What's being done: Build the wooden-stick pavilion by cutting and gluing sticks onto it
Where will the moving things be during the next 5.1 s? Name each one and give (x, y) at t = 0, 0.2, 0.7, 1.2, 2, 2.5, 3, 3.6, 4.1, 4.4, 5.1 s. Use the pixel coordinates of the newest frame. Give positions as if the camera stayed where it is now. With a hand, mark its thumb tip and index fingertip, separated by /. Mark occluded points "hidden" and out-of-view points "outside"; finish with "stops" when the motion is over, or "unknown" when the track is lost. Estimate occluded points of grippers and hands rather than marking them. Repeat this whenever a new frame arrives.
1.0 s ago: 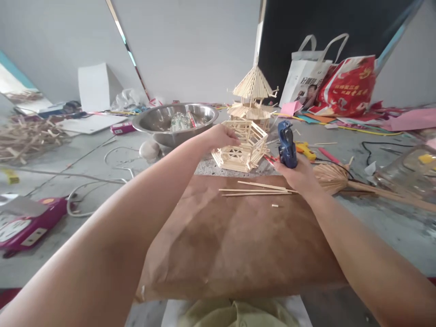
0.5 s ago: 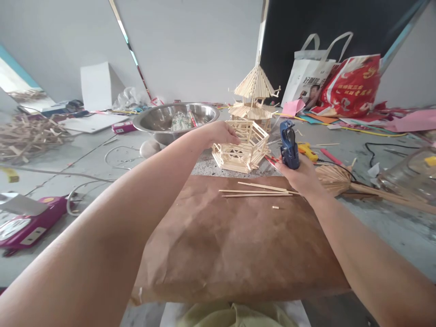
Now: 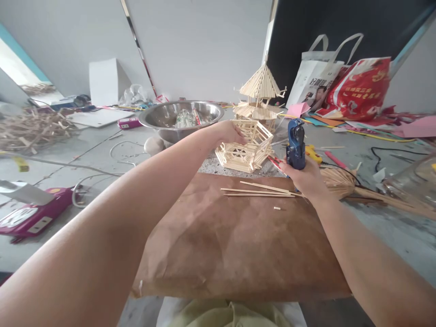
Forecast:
blue stick cutter: (296, 145) (296, 145) (295, 144) (303, 143) (284, 153) (270, 162) (258, 171) stops
right hand: (282, 163)/(285, 164) (282, 163)/(285, 164) (282, 163)/(284, 164) (281, 161)/(283, 161) (265, 173)/(267, 172) (268, 176)/(269, 166) (265, 182)/(264, 165) (265, 183)/(262, 168) (265, 183)/(264, 171) (266, 182)/(264, 171) (265, 181)/(266, 177)

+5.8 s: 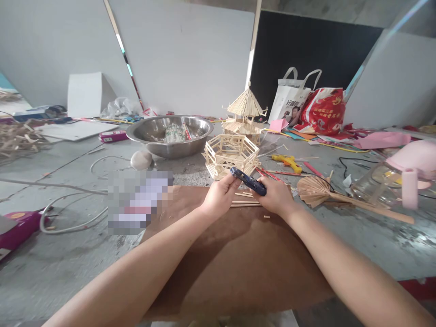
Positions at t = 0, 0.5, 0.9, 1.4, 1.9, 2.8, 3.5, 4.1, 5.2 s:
blue stick cutter: (249, 182) (251, 186) (251, 185) (249, 182) (250, 186) (257, 173) (272, 171) (277, 174) (277, 174)
short wooden stick: hidden (238, 183) (238, 183) (237, 183) (236, 184) hidden (240, 213) (225, 190) (244, 195)
pair of long wooden sticks: (245, 204) (245, 204) (245, 204) (245, 204) (245, 204) (245, 204) (215, 272) (215, 241) (215, 241)
left hand: (240, 181)/(241, 184) (243, 185)/(241, 195) (242, 184)/(240, 194) (239, 182)/(239, 186) (241, 188)/(242, 195) (240, 184)/(238, 194) (242, 223)/(233, 221) (219, 194)/(218, 197) (248, 201)/(249, 203)
right hand: (254, 191)/(256, 187) (256, 196)/(252, 184) (256, 194)/(255, 188) (253, 191)/(254, 185) (255, 195)/(252, 184) (258, 183)/(264, 176) (267, 178)/(284, 166) (266, 180)/(265, 178) (249, 192)/(253, 189)

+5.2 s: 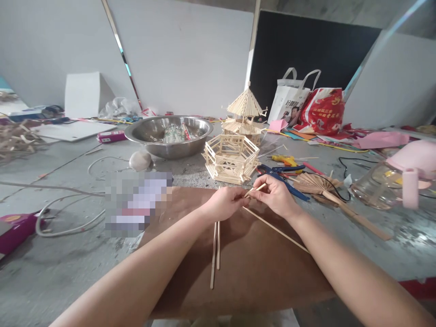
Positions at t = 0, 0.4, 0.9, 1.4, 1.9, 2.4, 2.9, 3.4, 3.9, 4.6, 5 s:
short wooden stick: (245, 195) (245, 193) (244, 192) (244, 192) (247, 193) (247, 193) (248, 190) (221, 141) (227, 141) (225, 145) (224, 144)
short wooden stick: (256, 190) (249, 187) (247, 195) (246, 195) (249, 192) (251, 190) (251, 189) (256, 189) (257, 182) (237, 132) (232, 142)
left hand: (249, 201)/(250, 204) (249, 200)/(248, 206) (248, 201)/(247, 207) (248, 201)/(246, 208) (250, 202)/(252, 205) (249, 203)/(251, 208) (249, 201)/(249, 208) (224, 153)/(221, 156) (225, 149)/(223, 155) stops
right hand: (250, 193)/(254, 190) (256, 188)/(251, 181) (255, 191)/(249, 182) (253, 194)/(248, 182) (253, 192)/(251, 185) (253, 192)/(252, 184) (252, 192)/(253, 184) (260, 179)/(263, 172) (258, 173)/(261, 170) (237, 136)/(237, 134) (234, 147)/(232, 146)

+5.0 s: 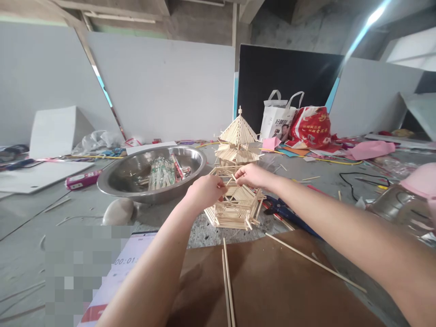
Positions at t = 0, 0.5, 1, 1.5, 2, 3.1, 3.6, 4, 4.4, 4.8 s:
short wooden stick: (227, 183) (227, 183) (227, 183) (227, 183) (227, 183) (221, 170) (225, 158) (210, 166) (198, 205) (202, 202)
short wooden stick: (234, 178) (233, 178) (233, 180) (232, 180) (233, 181) (233, 171) (253, 242) (266, 202) (275, 199) (278, 202)
left hand: (225, 191)/(224, 195) (224, 191)/(223, 195) (224, 191)/(225, 196) (224, 192)/(224, 198) (224, 192)/(223, 198) (218, 181)/(219, 182) (230, 173)/(234, 165) (220, 168)/(217, 178) (207, 204)/(211, 205) (212, 203)/(219, 208)
right hand: (238, 184)/(235, 183) (236, 185)/(236, 188) (236, 184)/(235, 187) (236, 186)/(233, 188) (235, 186)/(233, 188) (235, 175)/(234, 176) (263, 246)/(256, 247) (270, 205)/(269, 210) (269, 188)/(268, 190) (268, 186)/(267, 188)

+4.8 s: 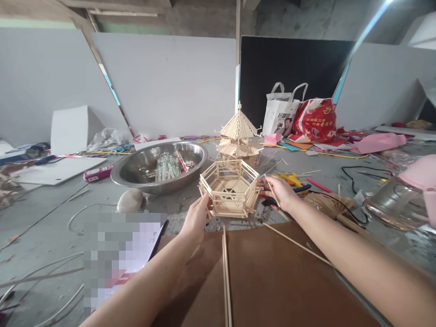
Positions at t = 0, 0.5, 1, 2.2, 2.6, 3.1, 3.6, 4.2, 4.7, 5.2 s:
hexagonal wooden-stick pavilion base: (230, 189) (235, 208) (237, 215) (234, 223) (230, 228) (230, 232) (229, 226) stops
short wooden stick: (202, 193) (197, 215) (197, 214) (187, 216) (183, 215) (180, 216) (164, 216) outside (257, 259) (250, 247)
short wooden stick: (273, 193) (297, 225) outside (294, 318) hidden hidden hidden hidden hidden hidden
pair of long wooden sticks: (227, 276) (227, 276) (230, 299) (267, 301) (307, 231) (278, 217) hidden hidden hidden hidden
long wooden stick: (298, 244) (298, 244) (298, 244) (298, 244) hidden hidden hidden (333, 279) (293, 222) (264, 262)
left hand: (210, 193)/(217, 199) (204, 207)/(214, 211) (206, 213)/(215, 215) (197, 215)/(204, 222) (193, 215)/(202, 221) (189, 216)/(199, 223) (170, 213)/(181, 210) outside (256, 264)/(252, 273) (258, 251)/(264, 263)
right hand: (265, 179)/(264, 181) (282, 203)/(280, 206) outside outside (293, 246)/(285, 246) (286, 224)/(272, 215) (288, 220)/(275, 208) (278, 217)/(274, 213) (290, 205)/(279, 219) (258, 257)/(259, 253)

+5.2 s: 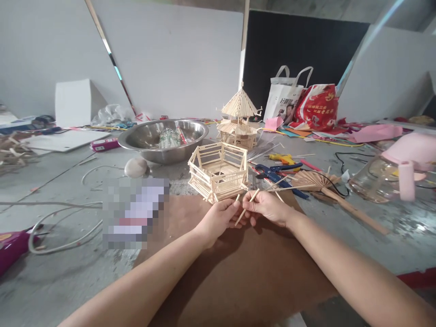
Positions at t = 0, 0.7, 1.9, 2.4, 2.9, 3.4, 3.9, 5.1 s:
short wooden stick: (237, 200) (239, 203) (240, 213) (239, 209) (237, 205) stops
long wooden stick: (247, 207) (245, 200) (290, 223) (284, 194) (272, 178) (266, 184) (265, 185) (259, 170)
left hand: (243, 202)/(248, 213) (245, 209)/(250, 212) (238, 215)/(239, 209) (231, 213)/(232, 213) (219, 216)/(224, 216) (217, 216)/(224, 214) (217, 217)/(226, 212) (227, 199)/(229, 178)
right hand: (242, 206)/(245, 207) (247, 197)/(244, 197) (269, 207)/(259, 205) (269, 196)/(263, 193) (260, 185)/(258, 196) (252, 196)/(254, 201) (252, 195)/(254, 201) (247, 192)/(247, 198)

